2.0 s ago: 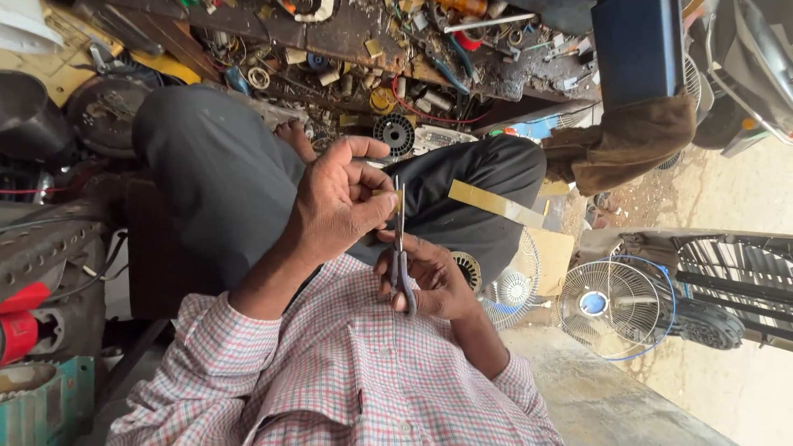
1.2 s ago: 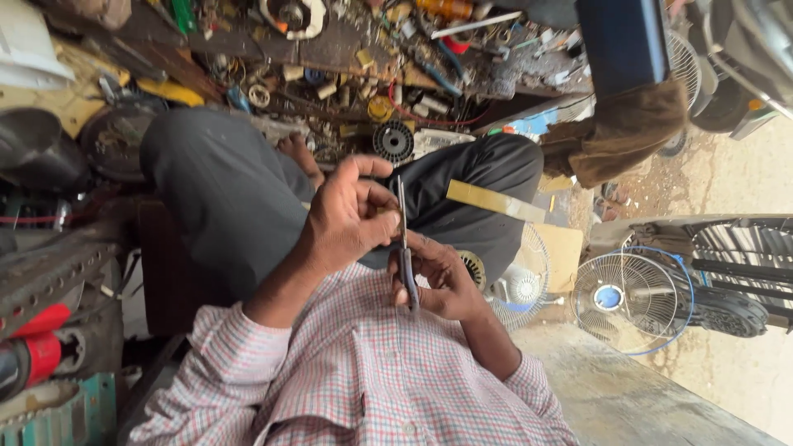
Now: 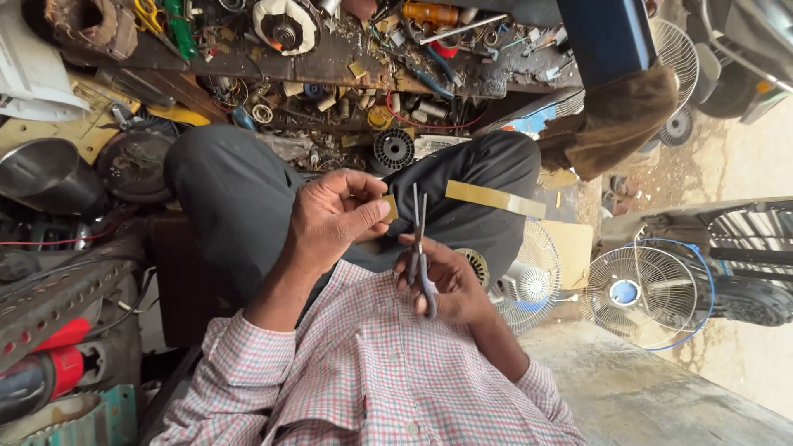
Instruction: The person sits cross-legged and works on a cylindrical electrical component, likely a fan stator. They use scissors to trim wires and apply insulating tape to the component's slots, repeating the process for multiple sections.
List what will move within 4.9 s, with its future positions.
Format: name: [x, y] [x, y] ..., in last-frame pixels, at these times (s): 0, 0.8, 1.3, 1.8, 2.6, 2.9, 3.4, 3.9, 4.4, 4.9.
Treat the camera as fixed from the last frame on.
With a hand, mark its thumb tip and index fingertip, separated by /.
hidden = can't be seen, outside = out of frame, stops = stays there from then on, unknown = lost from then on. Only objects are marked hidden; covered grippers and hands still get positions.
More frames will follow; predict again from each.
grey-handled scissors: [419, 251] [409, 257] [411, 258] [459, 288] hidden hidden hidden [449, 305] stops
small yellow insulation piece: [389, 207] [400, 211] [397, 219] [382, 204] hidden hidden hidden [430, 239] [428, 237] [419, 232]
left hand: [382, 205]/[381, 191] [393, 207]/[372, 161] [391, 211]/[376, 168] [380, 197]/[380, 183] [425, 224]/[429, 207] [421, 223]/[415, 216] [424, 239]/[422, 237] [427, 238]/[427, 236] [424, 240]/[421, 241] [420, 233]/[415, 234]
right hand: [418, 312]/[403, 239] [403, 310]/[393, 240] [403, 305]/[396, 244] [461, 302]/[451, 265] [436, 213]/[433, 190] [433, 220]/[434, 200] [434, 228]/[431, 227] [438, 234]/[433, 227] [436, 232]/[430, 233] [426, 227]/[418, 225]

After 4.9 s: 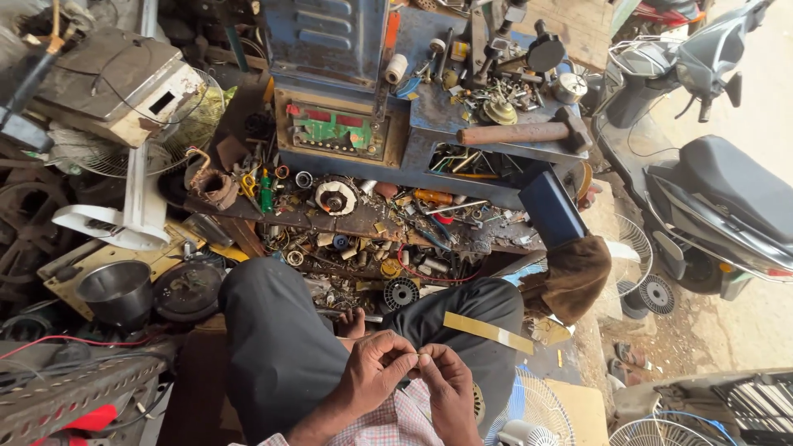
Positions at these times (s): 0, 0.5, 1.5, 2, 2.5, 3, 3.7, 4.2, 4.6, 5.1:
small yellow insulation piece: [418, 358] hidden hidden hidden hidden [404, 366] [409, 361] [409, 358] [405, 360] [401, 361]
left hand: [418, 355]/[413, 356] [402, 355]/[396, 358] [394, 357]/[395, 353] [396, 365]/[398, 362] [401, 365]/[397, 363] [400, 362]/[396, 365] [405, 360]/[404, 361] [404, 361]/[398, 361] [395, 345]/[393, 347] [400, 340]/[393, 346]
right hand: [424, 357]/[417, 355] [411, 357]/[404, 359] [400, 361]/[398, 360] [405, 366]/[407, 363] [408, 362]/[406, 362] [413, 363]/[410, 363] [419, 361]/[413, 360] [414, 359]/[412, 360] [408, 351]/[406, 352] [412, 345]/[406, 341]

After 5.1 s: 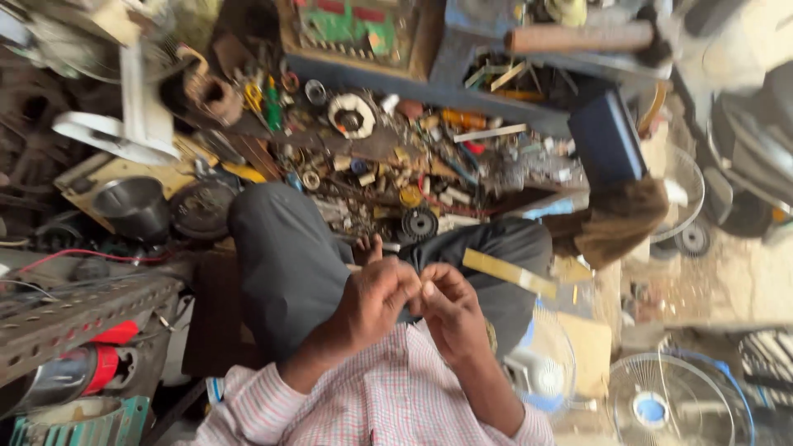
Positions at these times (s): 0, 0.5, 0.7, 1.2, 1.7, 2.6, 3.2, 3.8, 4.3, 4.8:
slotted metal fan stator: [482, 374] [482, 374] [482, 374] [482, 374] [482, 374] [482, 374] [482, 374] [482, 374] [470, 342] [479, 306]
small yellow insulation piece: [417, 301] [412, 303] [409, 303] [416, 294] [417, 289] [443, 291] [439, 300] [447, 299] [440, 315] [431, 292]
left hand: [416, 282]/[409, 287] [407, 305]/[401, 303] [398, 302]/[395, 304] [409, 297]/[404, 296] [409, 289]/[408, 285] [428, 308]/[437, 297] [429, 305]/[430, 301] [438, 306]/[440, 292] [436, 320]/[436, 312] [427, 292]/[425, 287]
right hand: [429, 286]/[423, 282] [420, 303]/[418, 297] [418, 304]/[417, 294] [422, 297]/[421, 288] [426, 294]/[425, 284] [452, 289]/[454, 286] [442, 300]/[445, 294] [451, 317]/[460, 296] [446, 347]/[483, 309] [503, 306]/[481, 277]

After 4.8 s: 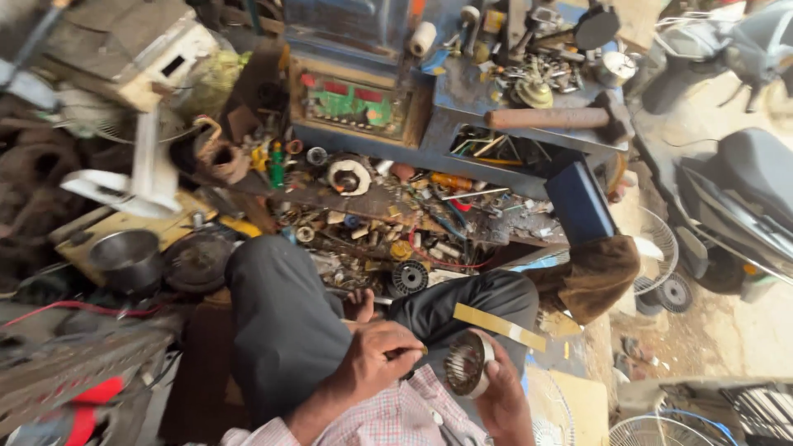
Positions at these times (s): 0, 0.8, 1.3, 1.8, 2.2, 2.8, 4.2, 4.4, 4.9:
slotted metal fan stator: [468, 364] [426, 265] [438, 233] [407, 314] [407, 326] [401, 331] [467, 302] [476, 301] [469, 287]
small yellow insulation piece: [423, 351] [414, 331] hidden hidden hidden hidden hidden hidden hidden
left hand: [418, 351]/[416, 346] [411, 332]/[411, 322] [415, 319]/[414, 316] [405, 317]/[406, 312] [412, 334]/[413, 322] [404, 319]/[405, 311] [413, 373]/[419, 336] [423, 381]/[428, 339] [427, 389]/[415, 321]
right hand: [494, 365]/[471, 335] [482, 326]/[429, 327] [469, 324]/[429, 314] [453, 315]/[421, 308] [462, 309]/[428, 308] [463, 309]/[425, 311] [434, 334]/[435, 300] stops

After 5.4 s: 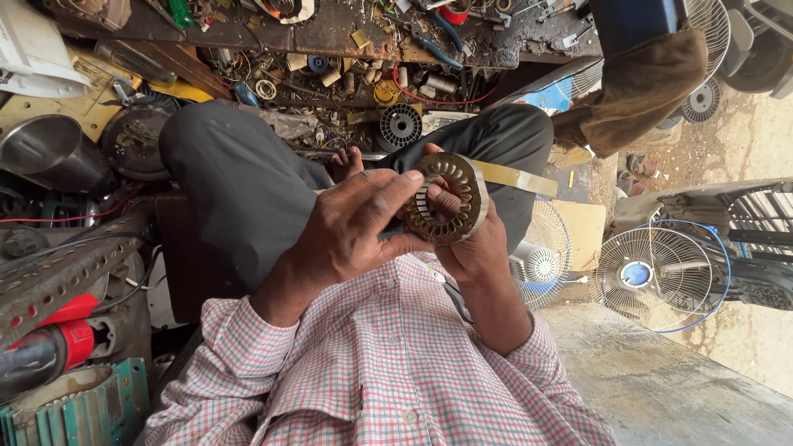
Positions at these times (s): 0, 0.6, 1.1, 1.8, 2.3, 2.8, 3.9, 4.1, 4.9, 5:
grey-handled scissors: [455, 295] [455, 295] [393, 245] [304, 171] [354, 226] [356, 208] [334, 222] [339, 247] [281, 187] [338, 186]
slotted metal fan stator: [446, 198] [533, 193] [583, 227] [504, 232] [482, 232] [465, 231] [453, 253] [455, 252] [469, 245] [468, 247]
left hand: [431, 254]/[414, 177] [416, 223]/[416, 206] [455, 292]/[458, 279] [306, 172]/[348, 199] [423, 236]/[426, 231] [415, 222]/[413, 222] [400, 237]/[401, 232] [407, 255]/[405, 255] [357, 203]/[364, 201] [385, 220]/[390, 218]
right hand: [436, 189]/[432, 149] [548, 179]/[533, 157] [588, 195]/[576, 169] [489, 232]/[484, 197] [472, 233]/[463, 198] [454, 232]/[451, 202] [450, 248]/[432, 216] [453, 240]/[435, 212] [461, 239]/[444, 212] [461, 240]/[445, 213]

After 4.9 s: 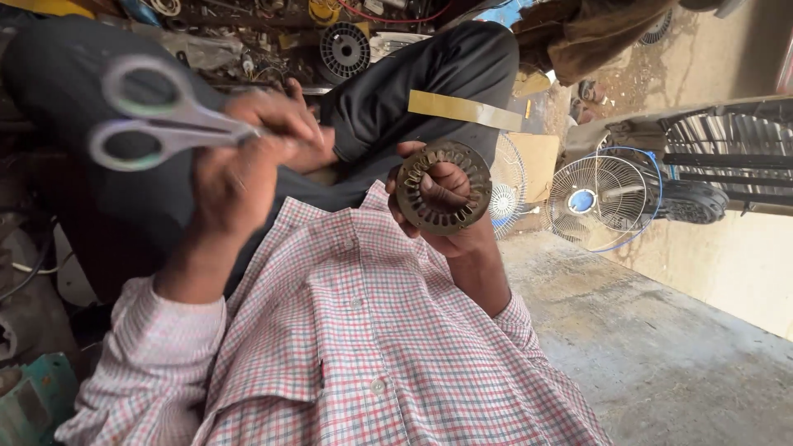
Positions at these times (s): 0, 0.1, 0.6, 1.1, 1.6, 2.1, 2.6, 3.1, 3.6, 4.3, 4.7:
grey-handled scissors: [192, 124] [272, 120] [403, 179] [368, 158] [458, 181] [444, 193] [392, 181] [385, 185] [376, 192] [467, 147] [453, 144]
slotted metal fan stator: [444, 187] [442, 190] [438, 202] [429, 232] [434, 228] stops
long yellow insulation strip: [465, 110] [465, 110] [465, 110] [465, 110] [470, 103] [451, 87] [466, 107] [423, 103] [451, 147] outside outside
left hand: [300, 141]/[308, 139] [337, 161]/[342, 158] [410, 185]/[387, 173] [351, 170]/[345, 151] [413, 124]/[408, 91] [396, 85]/[397, 72] [385, 101]/[384, 92] [380, 113]/[380, 103] [387, 133]/[390, 118] outside outside
right hand: [424, 177]/[403, 147] [425, 178]/[404, 149] [415, 181]/[408, 147] [429, 219]/[426, 190] [446, 187]/[453, 162] [441, 229]/[429, 172] [385, 243]/[372, 158] [376, 239]/[367, 164] [359, 238]/[359, 173] [450, 186]/[473, 143] [451, 182]/[462, 161]

